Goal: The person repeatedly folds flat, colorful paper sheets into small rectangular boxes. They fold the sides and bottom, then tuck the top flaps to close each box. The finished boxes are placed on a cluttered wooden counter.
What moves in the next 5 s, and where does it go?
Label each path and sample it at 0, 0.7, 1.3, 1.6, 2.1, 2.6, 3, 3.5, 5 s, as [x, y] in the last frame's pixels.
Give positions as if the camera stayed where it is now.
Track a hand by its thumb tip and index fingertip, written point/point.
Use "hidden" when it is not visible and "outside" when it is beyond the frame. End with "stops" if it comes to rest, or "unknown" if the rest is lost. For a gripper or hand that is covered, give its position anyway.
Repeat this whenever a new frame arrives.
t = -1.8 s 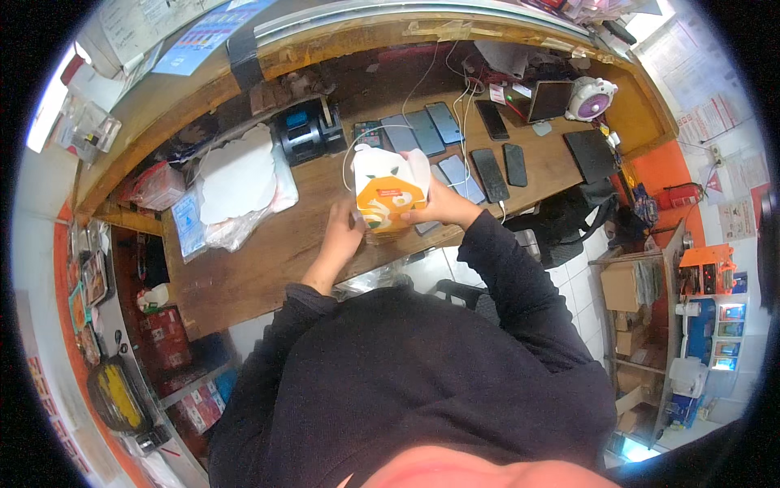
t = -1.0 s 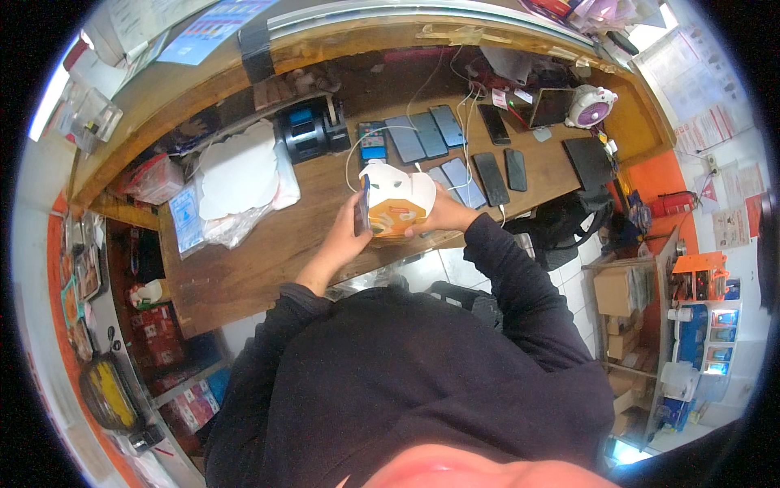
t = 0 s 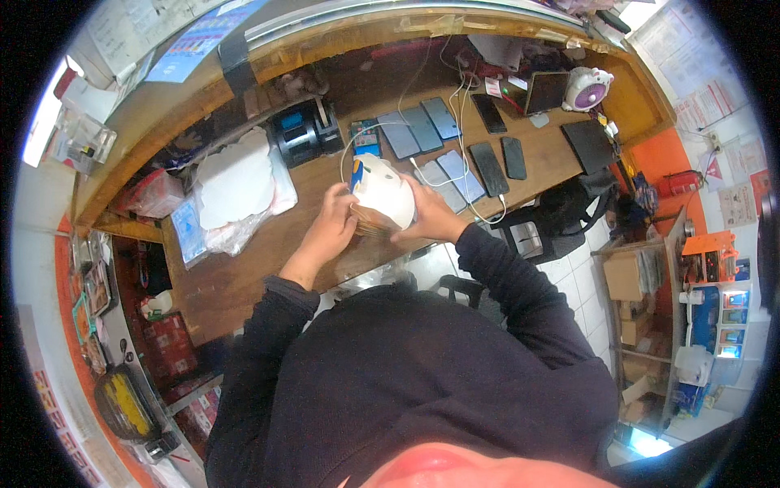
colorful folded paper box: [234, 181] [234, 181] [234, 181] [234, 181] [234, 181] [234, 181] [234, 181] [234, 181] [270, 218]
left hand: [355, 221]/[355, 197] [360, 226]/[351, 205] [385, 241]/[355, 179] [384, 239]/[359, 179] [393, 234]/[370, 185] [394, 237]/[368, 180] [389, 228]/[374, 191] [278, 212]/[267, 193] [238, 263]/[236, 250]
right hand: [396, 239]/[398, 177] [392, 189]/[385, 170] [385, 209]/[385, 204] [377, 221]/[378, 214] [368, 237]/[372, 239] [379, 213]/[375, 201] [369, 221]/[373, 198] [388, 191]/[382, 180] [247, 180]/[240, 153]

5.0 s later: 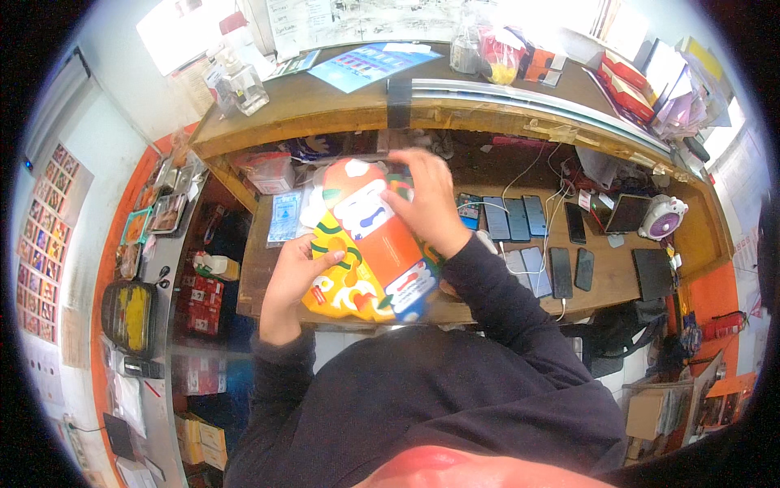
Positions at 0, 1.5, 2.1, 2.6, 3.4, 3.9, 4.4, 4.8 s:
colorful folded paper box: [372, 242] [373, 278] [383, 236] [371, 240] [386, 267] [391, 258] [378, 268] [374, 254]
left hand: [343, 257]/[344, 247] [379, 248]/[387, 224] [367, 277]/[378, 245] [381, 244]/[382, 236] [382, 286]/[366, 270] [388, 286]/[391, 283] [360, 240]/[367, 234] [369, 281]/[362, 239]
right hand: [384, 198]/[388, 175] [425, 256]/[407, 244] [423, 256]/[409, 243] [390, 242]/[383, 216] [415, 240]/[410, 232] [393, 283]/[389, 272] [374, 288]/[361, 251] [370, 275]/[365, 239]

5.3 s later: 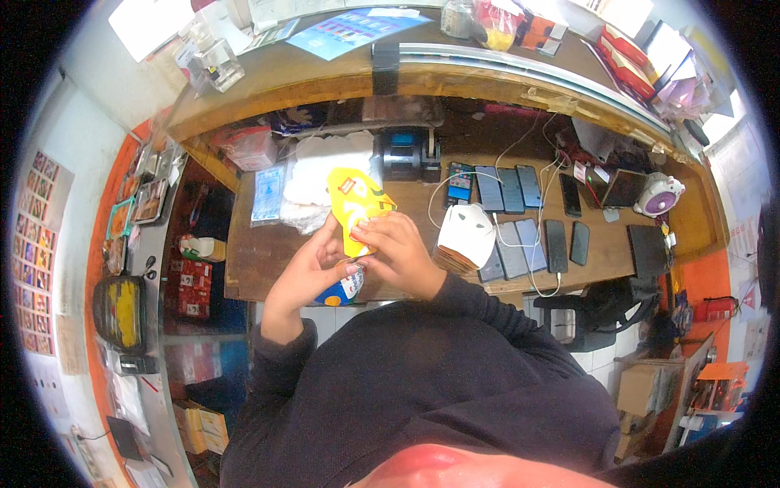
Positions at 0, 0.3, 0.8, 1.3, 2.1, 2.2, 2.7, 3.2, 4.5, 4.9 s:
colorful folded paper box: [357, 226] [357, 227] [355, 225] [355, 217] [357, 232] [357, 228] [379, 201] [380, 206] [354, 250] [368, 260]
left hand: [355, 267]/[342, 212] [364, 260]/[345, 197] [365, 245]/[346, 198] [367, 229]/[367, 212] [377, 255]/[371, 226] [373, 254]/[370, 226] [360, 275]/[353, 252] [356, 241]/[358, 232] [358, 256]/[358, 234] [355, 261]/[363, 238]
right hand: [365, 262]/[356, 232] [367, 259]/[358, 230] [379, 250]/[366, 234] [384, 236]/[393, 235] [379, 270]/[353, 203] [375, 275]/[355, 194] [404, 205]/[422, 137] [410, 194]/[443, 147] [390, 234]/[381, 222] [405, 245]/[393, 244]

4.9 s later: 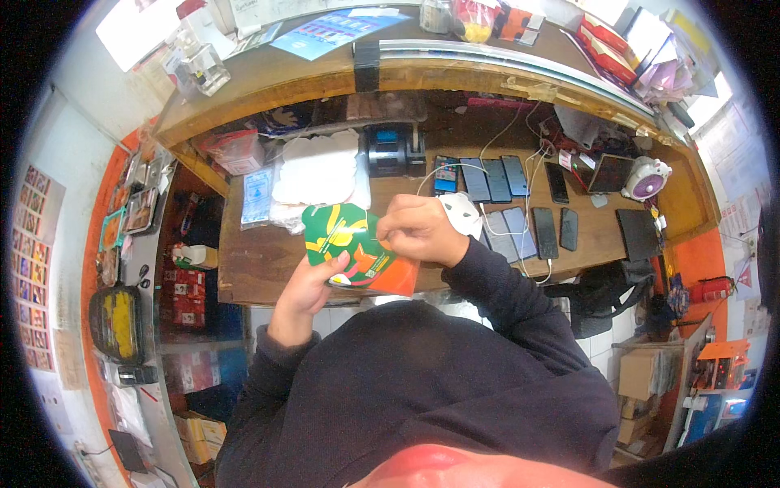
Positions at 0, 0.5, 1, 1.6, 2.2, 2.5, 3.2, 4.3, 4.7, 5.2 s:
colorful folded paper box: [357, 250] [351, 251] [368, 264] [382, 241] [363, 263] [358, 222] [353, 215] [385, 225] [463, 181] [460, 198]
left hand: [344, 252]/[351, 230] [347, 256]/[354, 235] [352, 263]/[362, 246] [352, 284]/[358, 268] [350, 236]/[346, 249] [309, 229]/[319, 217] [357, 243]/[355, 224] [376, 287]/[371, 245] [431, 261]/[401, 195] [427, 225]/[425, 210]
right hand: [392, 233]/[380, 233] [398, 249]/[383, 246] [390, 287]/[370, 238] [397, 245]/[378, 201] [361, 270]/[349, 243] [374, 243]/[362, 237] [368, 233]/[381, 212] [395, 279]/[412, 193] [417, 256]/[477, 190] [448, 240]/[480, 187]

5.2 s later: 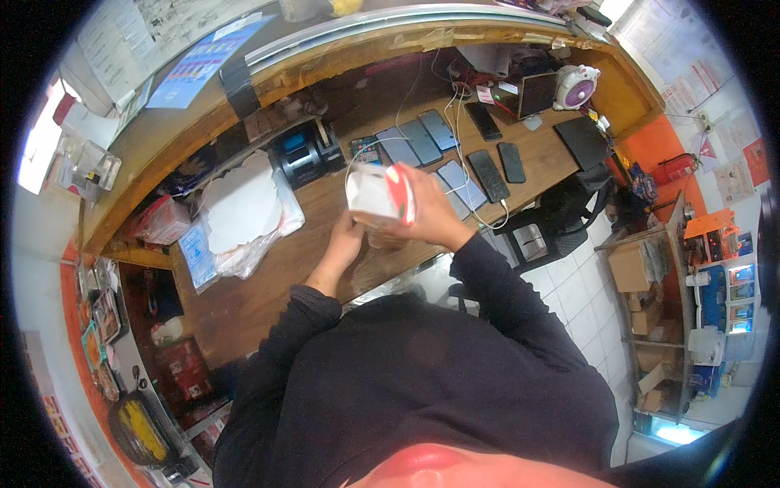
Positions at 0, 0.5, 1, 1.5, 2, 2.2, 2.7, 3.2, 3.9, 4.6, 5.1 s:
colorful folded paper box: [379, 199] [386, 207] [390, 209] stops
colorful folded paper box: [240, 204] [240, 204] [240, 204] [240, 204] [240, 204] [240, 204] [240, 204] [240, 202] [231, 207] [276, 274] [294, 324]
left hand: [365, 218]/[359, 203] [361, 223]/[354, 198] [365, 228]/[374, 222] [374, 254]/[356, 207] [402, 255]/[379, 197] [404, 246]/[378, 194] [317, 230]/[296, 198] [276, 229]/[275, 227] [228, 235]/[224, 225] [257, 285]/[256, 277] [262, 272]/[234, 269]
right hand: [390, 229]/[403, 164] [398, 248]/[402, 187] [419, 230]/[417, 192] [402, 229]/[382, 222] [398, 240]/[386, 227] [379, 247]/[379, 233] [387, 235]/[380, 207] [404, 234]/[392, 222] [354, 220]/[344, 188] [263, 282]/[235, 259] [278, 285]/[261, 276]

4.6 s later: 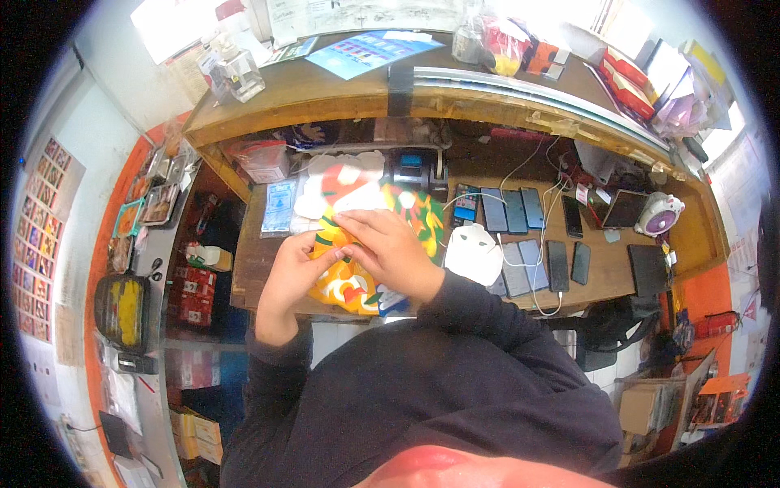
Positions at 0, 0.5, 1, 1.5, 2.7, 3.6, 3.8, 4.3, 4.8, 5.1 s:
colorful folded paper box: [375, 244] [369, 290] [346, 271] [353, 284] [356, 266] [355, 233] [360, 232] [376, 223] [384, 202] [361, 271]
left hand: [341, 250]/[342, 244] [353, 242]/[330, 226] [336, 253]/[340, 234] [341, 262]/[350, 242] [356, 251]/[350, 257] [359, 246]/[361, 230] [379, 267]/[374, 238] [356, 266]/[352, 232] [360, 254]/[363, 247] [361, 244]/[364, 245]
right hand: [349, 250]/[338, 217] [364, 257]/[352, 243] [381, 236]/[371, 216] [396, 262]/[381, 257] [367, 265]/[357, 245] [384, 248]/[396, 246] [381, 249]/[390, 219] [380, 261]/[402, 180] [388, 239]/[391, 207] [373, 254]/[368, 229]

